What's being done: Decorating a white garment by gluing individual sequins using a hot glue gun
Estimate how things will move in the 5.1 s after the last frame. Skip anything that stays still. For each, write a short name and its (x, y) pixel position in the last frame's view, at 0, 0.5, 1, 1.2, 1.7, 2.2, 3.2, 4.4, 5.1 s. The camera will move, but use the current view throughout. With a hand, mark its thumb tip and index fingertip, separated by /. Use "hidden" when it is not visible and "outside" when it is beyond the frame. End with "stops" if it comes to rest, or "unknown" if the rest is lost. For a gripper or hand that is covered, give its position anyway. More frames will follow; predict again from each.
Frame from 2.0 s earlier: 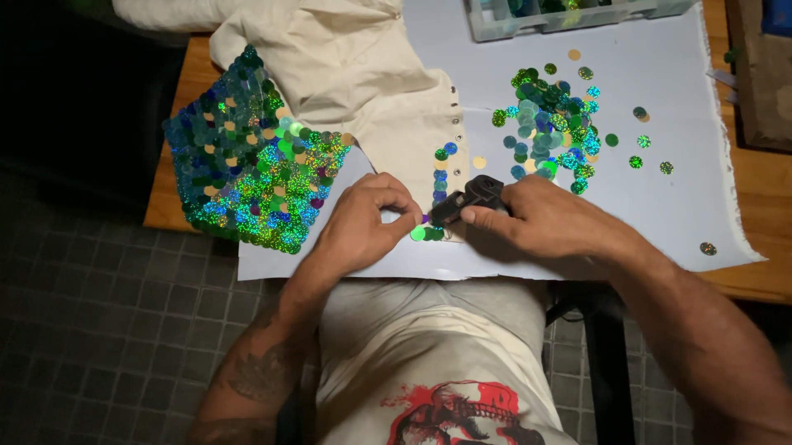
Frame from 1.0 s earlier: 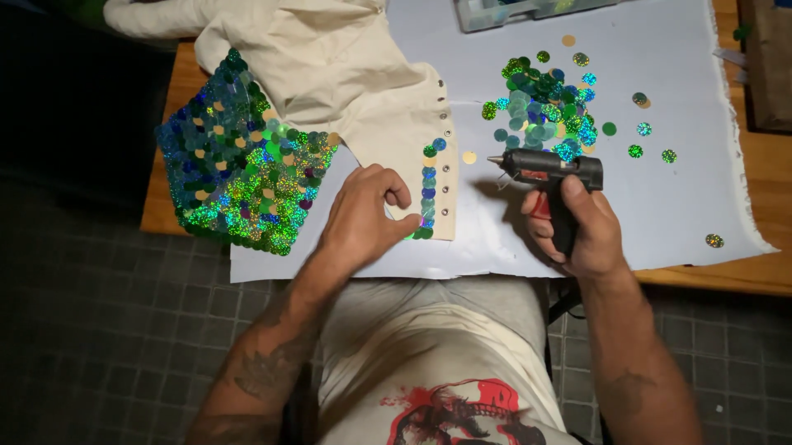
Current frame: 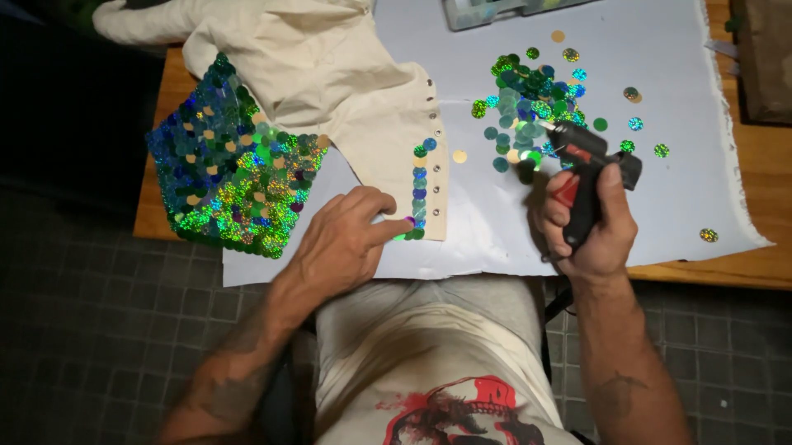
black hot glue gun: (588, 164) (600, 160) (594, 161) (594, 159) (591, 159) (587, 163) (499, 195) (456, 189) (502, 186)
blue-teal sequin: hidden hidden hidden hidden hidden hidden (369, 185) (405, 214) (412, 212)
left hand: (377, 226)/(406, 231) (483, 146)/(485, 131) (475, 129)/(490, 131) (482, 138)/(486, 145) (498, 258)/(494, 224) (495, 261)/(502, 254) (363, 192)/(365, 188) (394, 211)/(395, 210) (406, 218)/(405, 224)
right hand: (615, 171)/(550, 185) (629, 171)/(563, 181) (619, 172)/(557, 186) (623, 170)/(557, 181) (618, 172)/(551, 181) (611, 170)/(550, 185) (500, 199)/(484, 242) (444, 195)/(484, 236) (499, 187)/(506, 246)

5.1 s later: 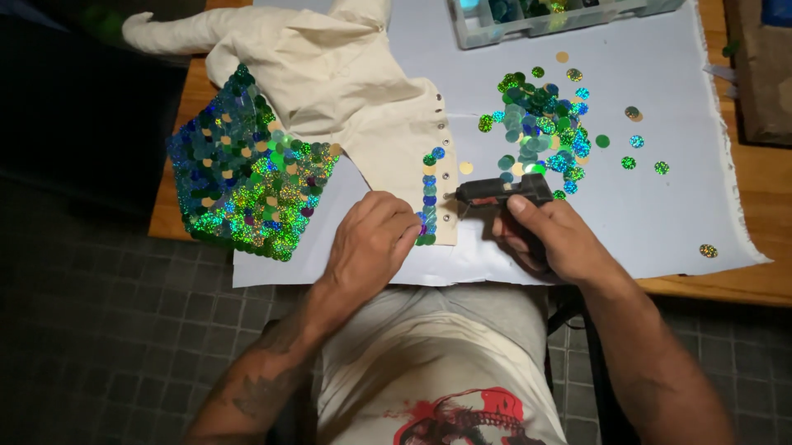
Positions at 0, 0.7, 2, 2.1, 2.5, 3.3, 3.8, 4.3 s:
black hot glue gun: (510, 194) (548, 191) (601, 174) stops
left hand: (416, 223)/(415, 229) (388, 232)/(419, 227) (506, 171)/(509, 152) (506, 171)/(509, 159) (510, 174)/(507, 160) (532, 151)/(543, 142) (536, 135)/(540, 137) (526, 146)/(534, 139)
right hand: (507, 194)/(513, 253) (564, 190)/(518, 217) (631, 185)/(563, 197) stops

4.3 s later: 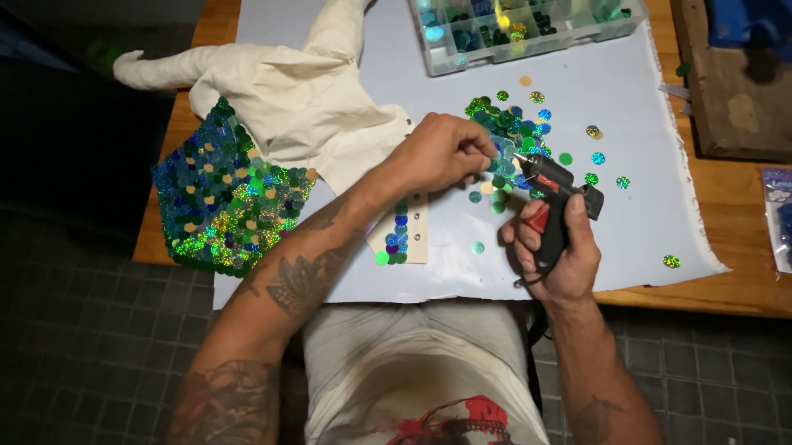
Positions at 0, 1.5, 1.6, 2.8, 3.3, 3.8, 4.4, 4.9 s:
black hot glue gun: (557, 189) (422, 206) (420, 206) (479, 199) (510, 199) (511, 198) (512, 200) (542, 186)
blue glitter sequin: (494, 161) (376, 232) (376, 231) (388, 234) stops
left hand: (485, 163)/(493, 157) (367, 231)/(371, 230) (367, 230)/(371, 229) (380, 231)/(379, 226) (353, 246)/(380, 239) (354, 242)/(381, 234) (358, 244)/(383, 234) (457, 260)/(463, 233)
right hand: (584, 199)/(525, 211) (416, 214)/(453, 245) (413, 214)/(452, 247) (478, 193)/(476, 247) (523, 199)/(486, 222) (523, 201)/(483, 221) (522, 200)/(483, 219) (561, 194)/(507, 204)

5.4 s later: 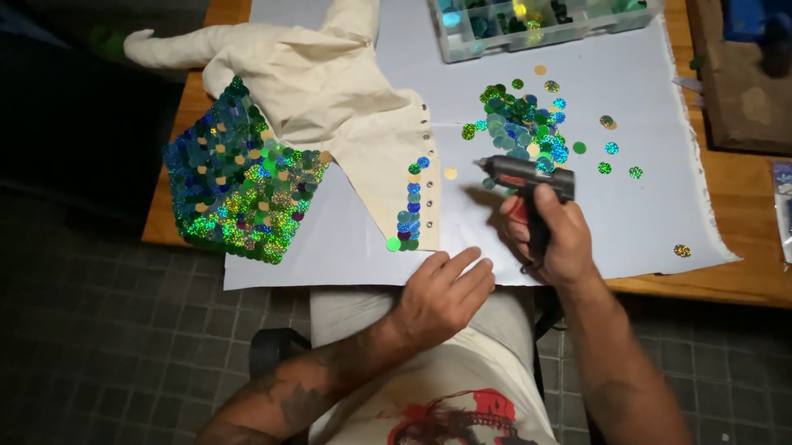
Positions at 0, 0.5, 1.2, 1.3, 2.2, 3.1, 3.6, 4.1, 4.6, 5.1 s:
black hot glue gun: (531, 184) (449, 185) (444, 187) (443, 187) (505, 185) (521, 188) (577, 173) (574, 176) (575, 175) (478, 189)
teal sequin: hidden hidden hidden hidden hidden hidden hidden (502, 129) (507, 124) (395, 183)
left hand: (497, 281)/(496, 273) (393, 214)/(396, 210) (391, 208)/(391, 206) (394, 209)/(392, 207) (390, 223)/(401, 215) (376, 227)/(406, 213) (471, 155)/(478, 149) (502, 132)/(500, 134) (503, 122)/(501, 123) (389, 185)/(388, 180)
right hand: (541, 186)/(501, 210) (441, 193)/(476, 228) (434, 196)/(469, 226) (432, 198)/(470, 228) (509, 185)/(486, 222) (534, 189)/(498, 213) (596, 179)/(540, 188) (593, 182)/(539, 192) (592, 181)/(539, 191) (471, 197)/(487, 237)

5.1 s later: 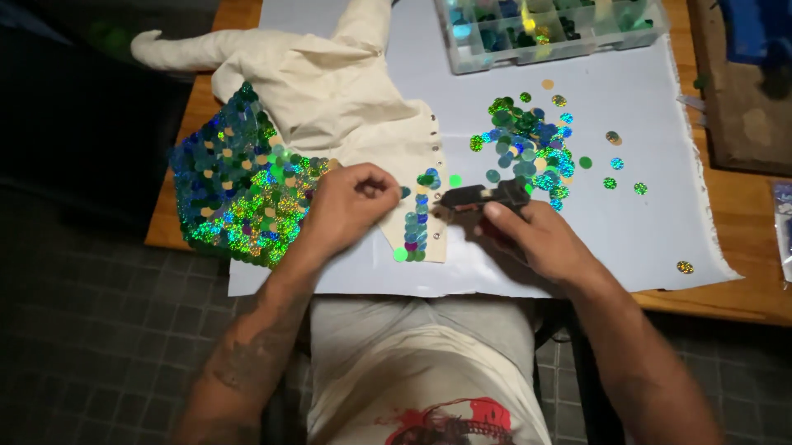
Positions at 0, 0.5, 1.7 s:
black hot glue gun: (489, 200) (460, 191) (488, 181)
teal sequin: (405, 192) (389, 206) (417, 210)
left hand: (399, 193)/(398, 189) (381, 207)/(380, 199) (407, 208)/(413, 205)
right hand: (482, 208)/(496, 248) (450, 202)/(482, 239) (486, 182)/(475, 224)

